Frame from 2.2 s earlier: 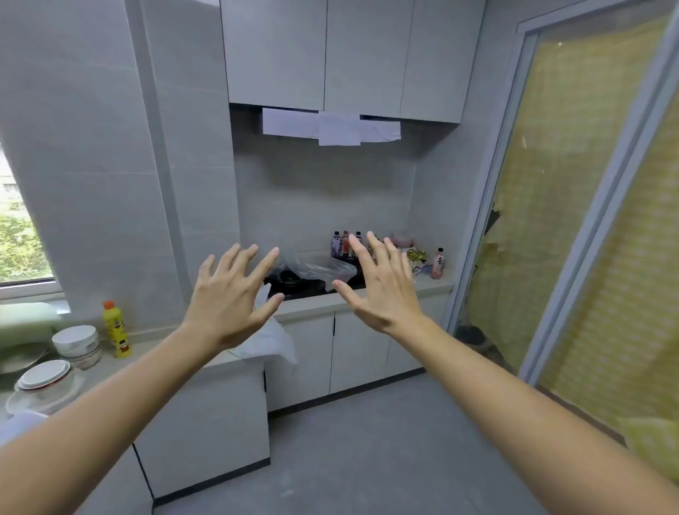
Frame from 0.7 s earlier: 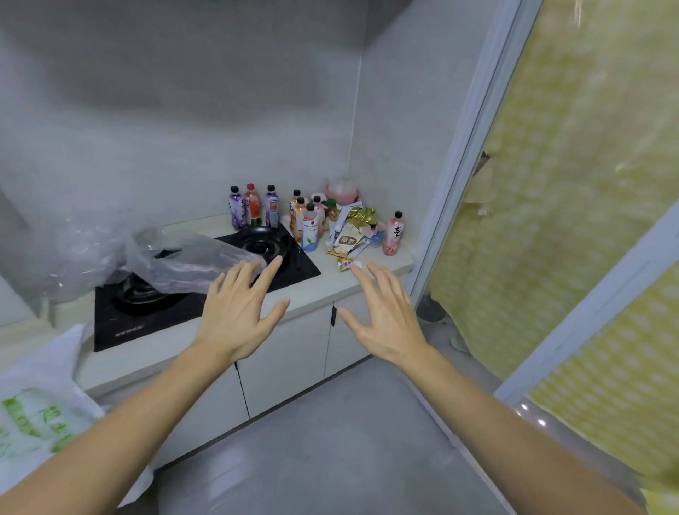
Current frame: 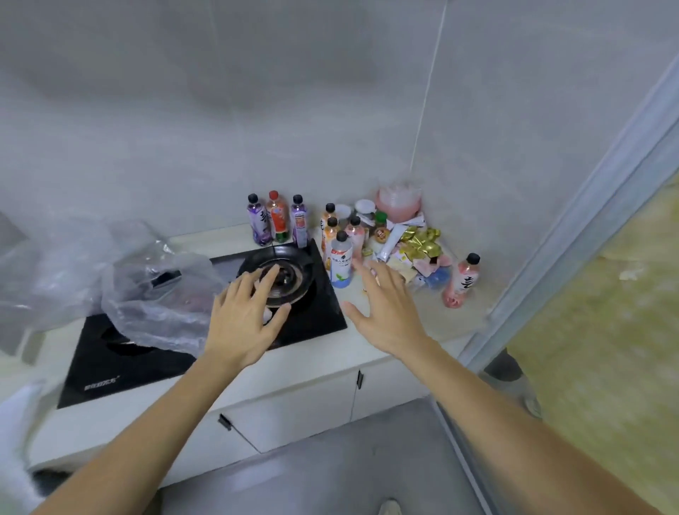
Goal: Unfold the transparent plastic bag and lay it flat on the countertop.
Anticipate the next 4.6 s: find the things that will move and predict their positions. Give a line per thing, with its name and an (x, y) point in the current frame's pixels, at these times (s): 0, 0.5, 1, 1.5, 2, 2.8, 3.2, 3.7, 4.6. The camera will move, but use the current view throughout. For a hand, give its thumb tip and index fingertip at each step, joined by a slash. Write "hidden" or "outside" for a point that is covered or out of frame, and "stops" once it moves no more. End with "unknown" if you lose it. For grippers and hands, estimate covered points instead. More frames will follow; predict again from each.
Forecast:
transparent plastic bag with red print: (164, 301) (164, 301) (189, 308) (210, 301) (266, 281) (308, 282) (305, 266) (322, 279) (338, 304)
left hand: (285, 303)/(273, 270) (188, 297)/(165, 287) (152, 299)/(122, 295) (162, 278)/(144, 288) (220, 253)/(208, 254) (257, 235)/(255, 218) (261, 239)/(256, 239) (286, 253)/(285, 249) (291, 270)/(294, 274)
right hand: (344, 300)/(357, 262) (237, 283)/(237, 255) (196, 288)/(201, 273) (234, 273)/(231, 261) (295, 257)/(290, 246) (318, 240)/(331, 233) (348, 226)/(339, 218) (365, 236)/(356, 220) (368, 251)/(346, 255)

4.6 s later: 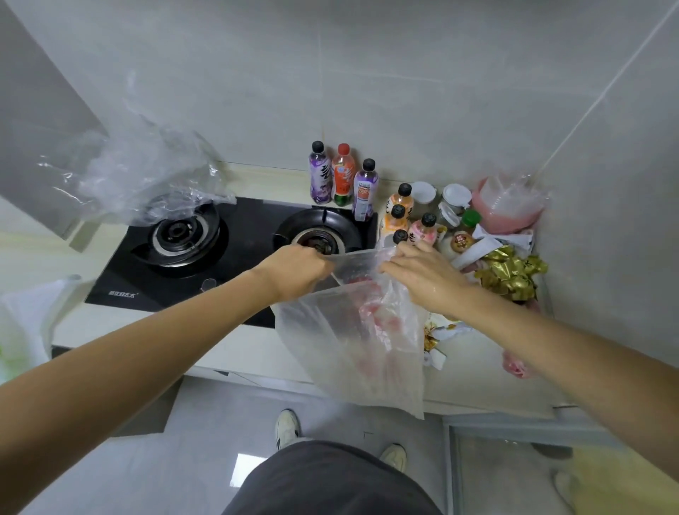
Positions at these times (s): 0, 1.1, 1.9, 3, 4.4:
transparent plastic bag with red print: (355, 329) (309, 301) (322, 323) (325, 304) (324, 323)
left hand: (310, 271)/(312, 276) (286, 298)/(275, 233) (261, 321)/(296, 317) (296, 321)/(274, 297) (283, 331)/(292, 325)
right hand: (423, 278)/(390, 271) (369, 304)/(372, 282) (362, 324)/(370, 335) (379, 345)/(370, 307) (383, 345)/(375, 341)

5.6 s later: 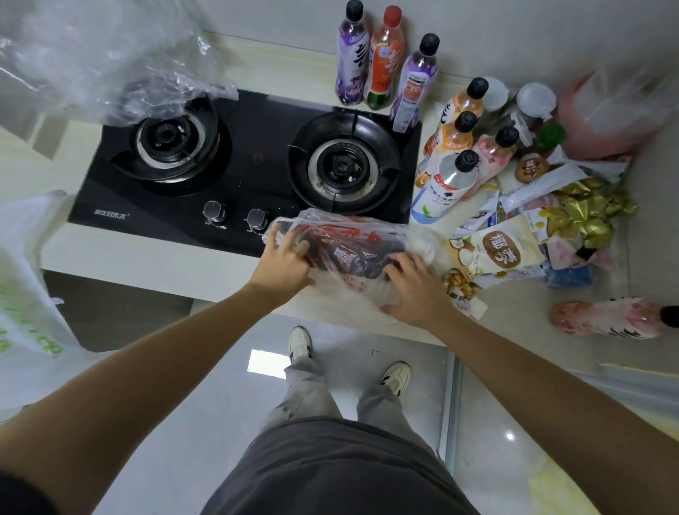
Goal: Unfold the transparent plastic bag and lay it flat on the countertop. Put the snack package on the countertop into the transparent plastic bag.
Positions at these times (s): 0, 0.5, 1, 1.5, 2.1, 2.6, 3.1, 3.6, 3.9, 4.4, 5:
white and yellow nut packet: (458, 287) (458, 287) (458, 287) (458, 287) (458, 287) (458, 287) (458, 287) (461, 305) (457, 307) (350, 263) (307, 279)
small white square packet: (477, 308) (477, 308) (477, 308) (477, 308) (477, 308) (477, 308) (477, 308) (489, 312) (490, 297) (381, 270) (373, 278)
left hand: (313, 284)/(304, 264) (314, 293)/(313, 254) (318, 295)/(327, 240) (313, 293)/(319, 237) (326, 277)/(318, 234) (425, 325)/(436, 298) (453, 336)/(466, 301) (464, 321)/(461, 293) (469, 327)/(464, 302) (363, 279)/(351, 250) (396, 277)/(395, 257)
right hand: (380, 311)/(390, 276) (384, 308)/(393, 254) (384, 309)/(382, 257) (386, 293)/(388, 247) (398, 274)/(404, 240) (485, 327)/(489, 300) (490, 342)/(482, 311) (502, 329)/(502, 315) (496, 309)/(499, 295) (389, 285)/(389, 268) (430, 278)/(431, 266)

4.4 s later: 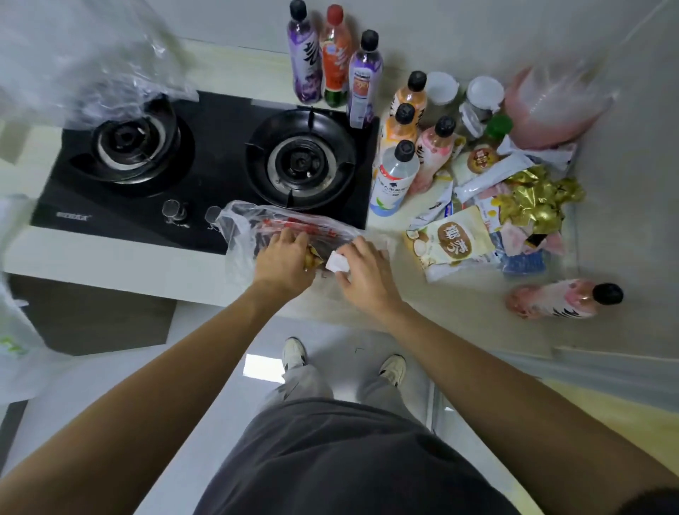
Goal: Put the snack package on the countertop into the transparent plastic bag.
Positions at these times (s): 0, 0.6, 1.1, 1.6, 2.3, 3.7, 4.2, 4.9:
white and yellow nut packet: (312, 258) (273, 275) (273, 275) (273, 275) (273, 275) hidden hidden hidden
small white square packet: (337, 262) (330, 270) (324, 277) (324, 277) (324, 277) hidden hidden hidden
cream coconut snack pouch: (452, 240) (452, 240) (452, 240) (450, 242) (437, 239) (282, 242) (282, 250) (282, 250)
white and yellow nut packet: hidden hidden hidden hidden (463, 261) (337, 248) (331, 242) (331, 242)
left hand: (315, 271)/(304, 242) (345, 267)/(346, 248) (448, 269)/(450, 229) (429, 268)/(431, 248) (423, 263)/(425, 254) (293, 270)/(293, 250) (364, 267)/(367, 243) (435, 231)/(440, 217)
right hand: (343, 276)/(342, 259) (380, 268)/(381, 256) (472, 290)/(477, 266) (467, 293)/(477, 260) (474, 296)/(471, 272) (324, 289)/(319, 270) (422, 283)/(422, 259) (452, 288)/(461, 278)

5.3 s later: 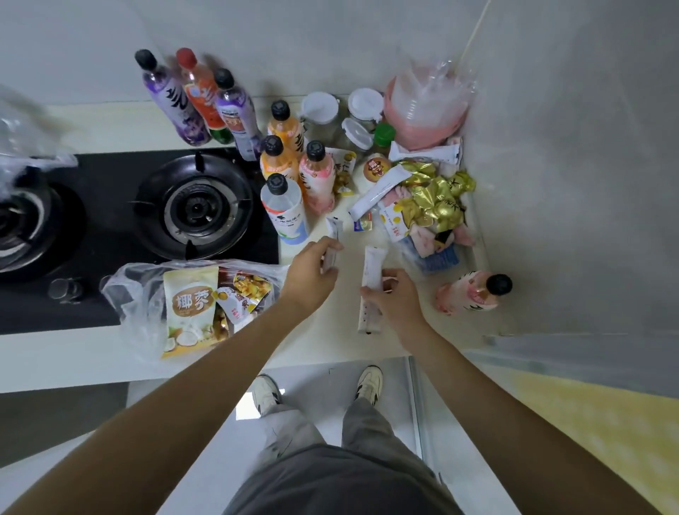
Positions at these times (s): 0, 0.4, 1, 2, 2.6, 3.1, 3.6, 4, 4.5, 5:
short white snack bar packet: (331, 242) (219, 294) (176, 290) (176, 284) stops
long white snack bar packet: (371, 289) (269, 301) (214, 305) (213, 281) stops
gold foil snack packet: (415, 208) (415, 208) (415, 208) (415, 208) (408, 212) (324, 255) (194, 292) (211, 321) (171, 307) (171, 307)
crinkled gold foil snack packets: (439, 202) (439, 202) (439, 202) (439, 202) (433, 203) (369, 247) (223, 289) (221, 315) (233, 318) (233, 318)
left hand: (330, 271)/(341, 251) (218, 321)/(218, 301) (189, 318)/(189, 315) (407, 226)/(411, 192) (409, 233)/(395, 210) (332, 274)/(317, 251) (199, 309)/(182, 294) (188, 314)/(178, 292) (263, 285)/(261, 255) (370, 226)/(366, 200)
right hand: (360, 288)/(376, 277) (259, 302)/(266, 288) (225, 300)/(228, 289) (414, 226)/(450, 195) (418, 224)/(452, 203) (349, 264)/(380, 246) (215, 311)/(242, 289) (218, 310)/(234, 286) (300, 274)/(317, 252) (399, 218)/(435, 205)

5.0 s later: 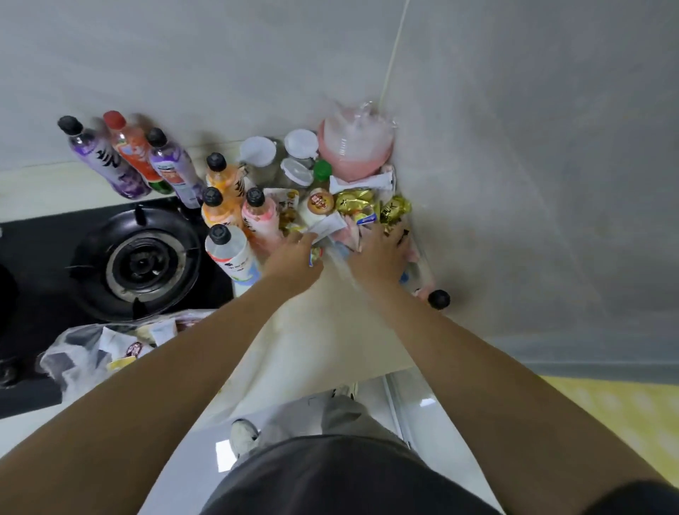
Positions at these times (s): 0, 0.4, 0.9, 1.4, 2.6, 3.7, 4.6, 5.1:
long white snack bar packet: (324, 227) (323, 226) (313, 241) (159, 335) (125, 352) (125, 352) (125, 352) hidden
black snack stick packet: (403, 237) (399, 237) (348, 267) (218, 328) (168, 375) stops
small blue and white snack packet: (314, 256) (314, 256) (314, 256) (314, 256) (314, 256) (317, 270) (149, 370) hidden
small blue and white snack packet: (366, 220) (366, 220) (366, 220) (366, 220) (366, 220) (361, 224) (191, 335) (173, 358)
left hand: (318, 259)/(312, 234) (331, 255)/(330, 238) (308, 259)/(310, 255) (154, 345)/(130, 327) (237, 306)/(238, 287) (319, 277)/(312, 263) (160, 372)/(156, 360) (129, 392)/(127, 361)
right hand: (345, 248)/(376, 230) (358, 252)/(389, 241) (345, 266)/(342, 258) (212, 326)/(211, 322) (282, 298)/(280, 287) (363, 225)/(364, 220) (196, 343)/(194, 340) (182, 369)/(168, 346)

